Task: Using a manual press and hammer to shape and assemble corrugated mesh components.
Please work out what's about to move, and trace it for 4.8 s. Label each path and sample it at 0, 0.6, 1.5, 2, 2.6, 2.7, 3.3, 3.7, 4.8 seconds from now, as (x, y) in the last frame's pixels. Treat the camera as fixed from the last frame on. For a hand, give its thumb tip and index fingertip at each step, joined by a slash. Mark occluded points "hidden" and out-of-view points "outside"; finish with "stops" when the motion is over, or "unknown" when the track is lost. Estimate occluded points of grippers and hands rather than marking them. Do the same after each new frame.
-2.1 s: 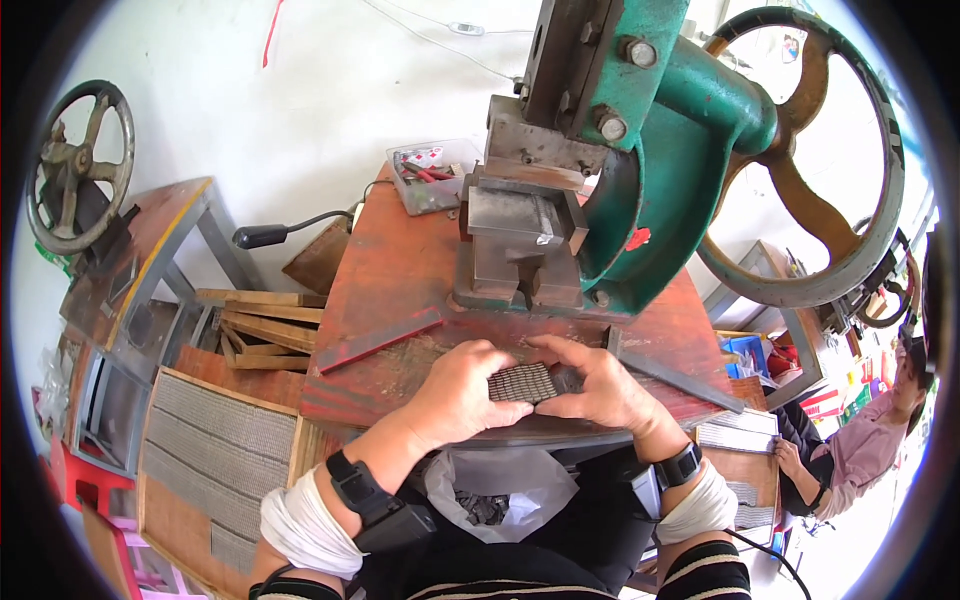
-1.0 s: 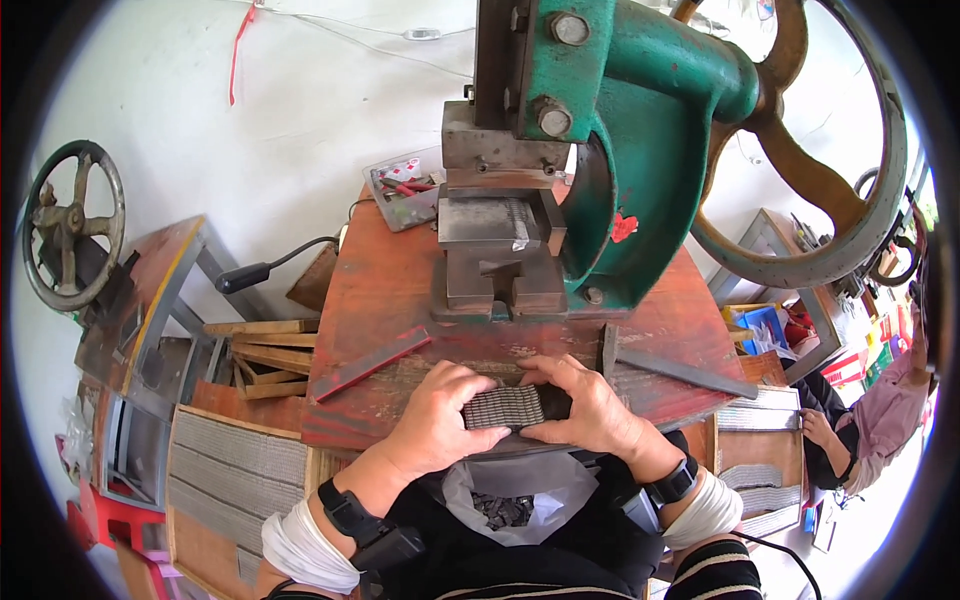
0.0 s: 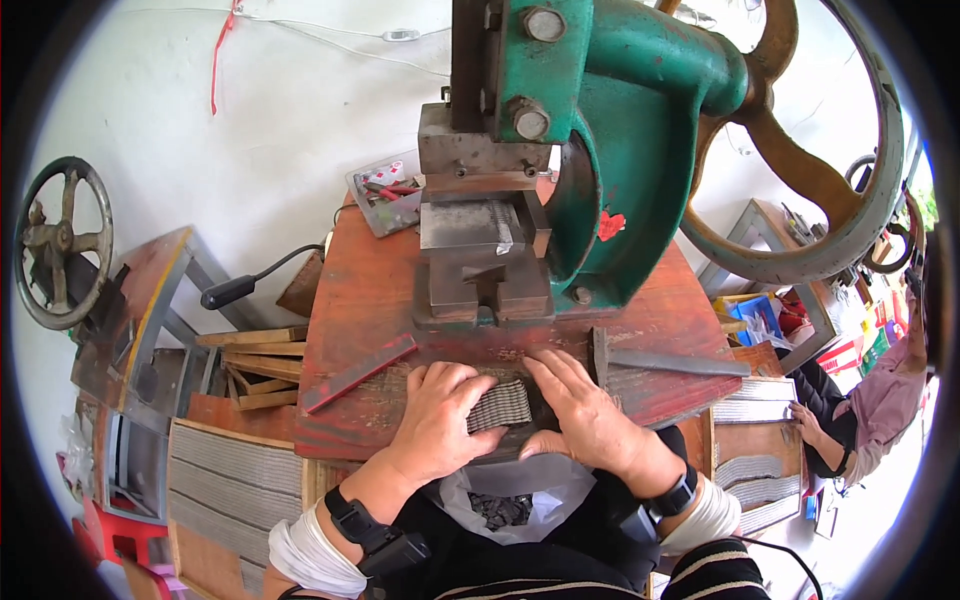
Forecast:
bundle of corrugated metal mesh strips: (498, 405) (496, 407) (522, 392) (528, 391) (516, 407) (518, 408) (501, 503) (419, 539) (254, 576)
left hand: (495, 432)/(491, 382) (494, 441)/(486, 389) (532, 423)/(514, 384) (532, 428)/(516, 385) (533, 442)/(515, 374) (529, 439)/(515, 378) (498, 501)/(504, 499) (319, 519)/(312, 517) (274, 583)/(253, 565)
right hand: (519, 455)/(530, 359) (523, 431)/(511, 365) (560, 421)/(546, 329) (561, 421)/(541, 336) (537, 433)/(526, 359) (560, 441)/(552, 379) (587, 482)/(581, 469) (599, 484)/(592, 473) (528, 518)/(509, 504)

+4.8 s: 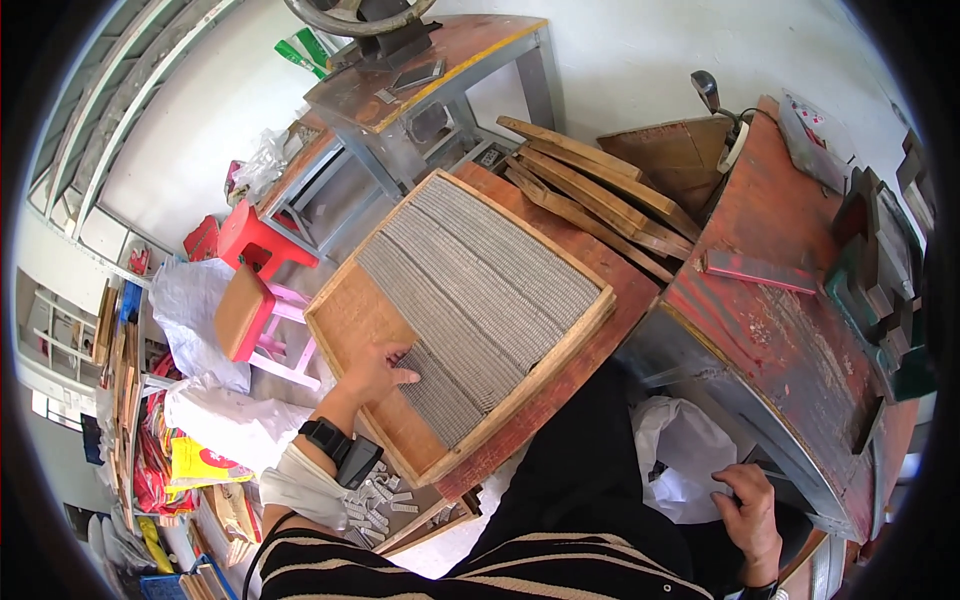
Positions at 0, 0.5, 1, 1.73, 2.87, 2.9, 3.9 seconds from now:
bundle of corrugated metal mesh strips: (399, 360) (407, 357) (376, 336) (803, 387) (893, 237) (894, 239) (901, 233)
flat red metal bar: (759, 271) (759, 271) (759, 271) (759, 271) (759, 271) (759, 271) (899, 249)
left hand: (415, 380)/(407, 350) (406, 378)/(405, 343) (379, 341)/(380, 327) (775, 411)/(809, 361) (867, 241)/(857, 182) (860, 234)/(842, 173) (884, 252)/(863, 192)
right hand: (714, 502)/(719, 480) (708, 503)/(712, 480) (713, 506)/(721, 483) (802, 416)/(836, 353) (900, 275)/(913, 271) (900, 276)/(913, 272) (916, 296)/(925, 279)

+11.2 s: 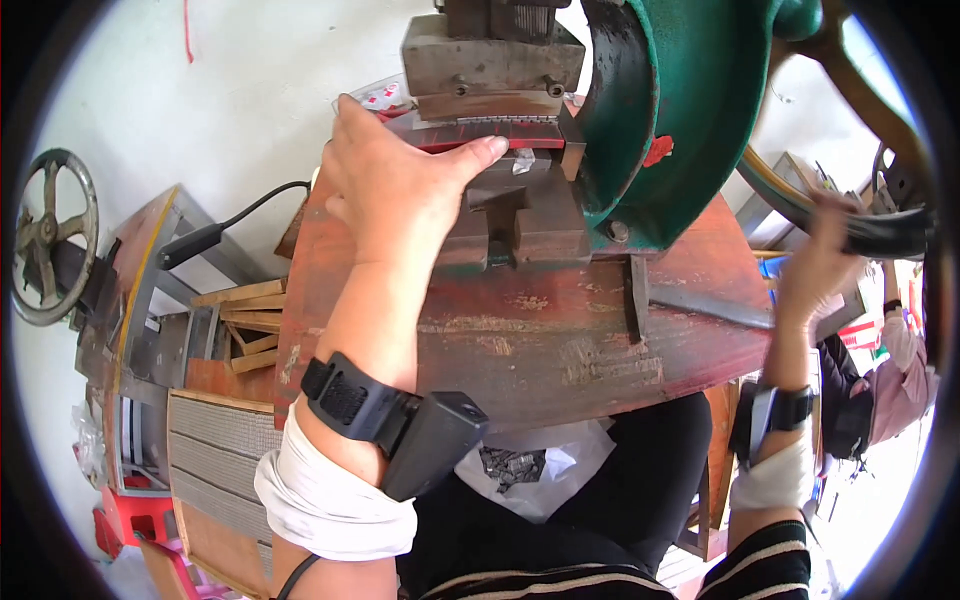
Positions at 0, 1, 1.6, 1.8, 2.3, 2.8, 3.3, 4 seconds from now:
bundle of corrugated metal mesh strips: (507, 120) (507, 120) (527, 109) (525, 116) (512, 126) (538, 365) (523, 371) (532, 365)
flat red metal bar: (483, 138) (357, 339) (353, 346) stops
left hand: (488, 138)/(376, 107) (350, 355)/(309, 334) (511, 129)/(506, 95) (509, 130)/(508, 91) (506, 154)/(485, 104) (520, 398)/(513, 326) (519, 406)/(505, 330) (531, 396)/(526, 335)

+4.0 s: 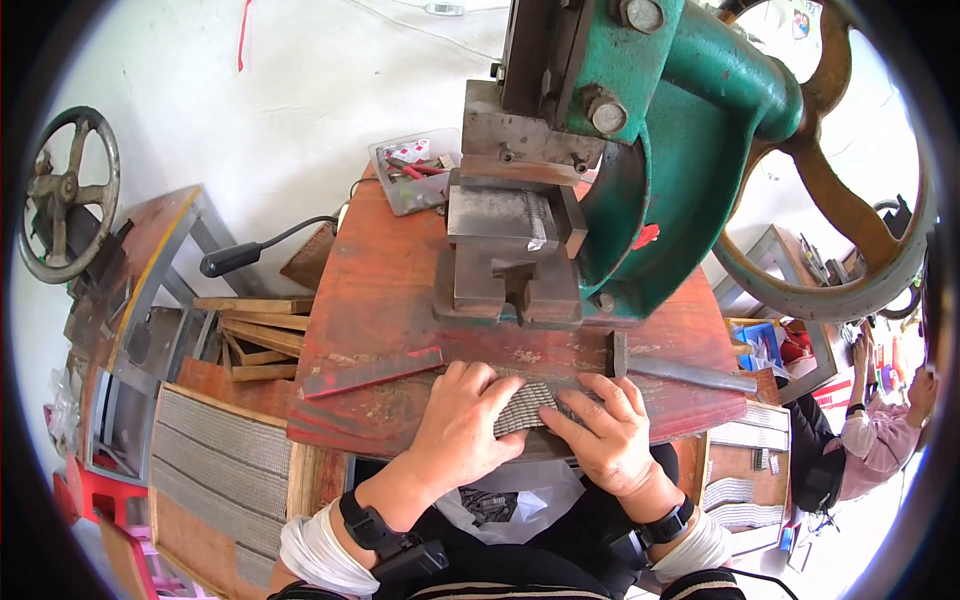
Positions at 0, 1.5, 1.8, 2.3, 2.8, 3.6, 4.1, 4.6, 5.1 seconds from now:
metal hammer: (660, 367) (660, 367) (650, 368) (573, 380) (567, 373) (561, 384) (570, 388) (561, 402) (588, 400)
right hand: (566, 439)/(547, 412) (596, 414)/(599, 369) (652, 387)/(659, 355) (586, 413)/(577, 372) (586, 402)/(579, 359) (585, 412)/(579, 373) (586, 416)/(577, 377) (586, 426)/(581, 386) (587, 433)/(585, 386)

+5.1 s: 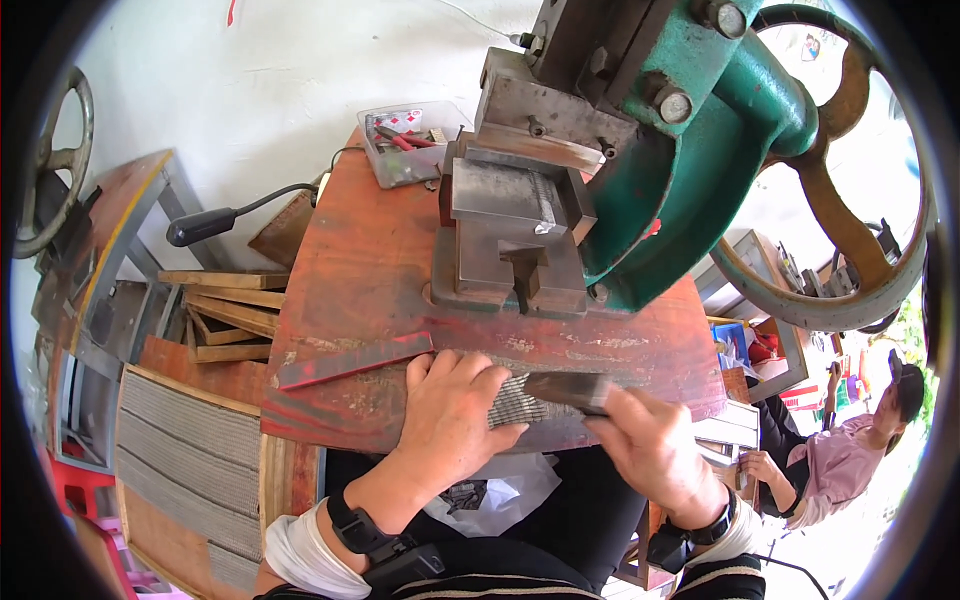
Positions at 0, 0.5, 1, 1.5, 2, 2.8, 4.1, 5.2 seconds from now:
bundle of corrugated metal mesh strips: (514, 402) (513, 402) (502, 402) (503, 401) (509, 398) (512, 397) (512, 397) (492, 398)
metal hammer: (588, 394) (643, 376) (657, 373) (657, 373) (638, 368) (593, 403) (644, 357) (664, 367)
left hand: (512, 429)/(504, 376) (512, 431)/(507, 376) (507, 431)/(497, 378) (507, 430)/(498, 378) (515, 424)/(501, 375) (517, 424)/(504, 372) (514, 431)/(502, 371) (486, 432)/(474, 378)
right hand: (582, 427)/(584, 381) (641, 385)/(636, 357) (544, 430)/(529, 393) (548, 431)/(529, 399) (643, 383)/(649, 353) (596, 434)/(598, 400) (647, 374)/(651, 346) (546, 429)/(526, 398)

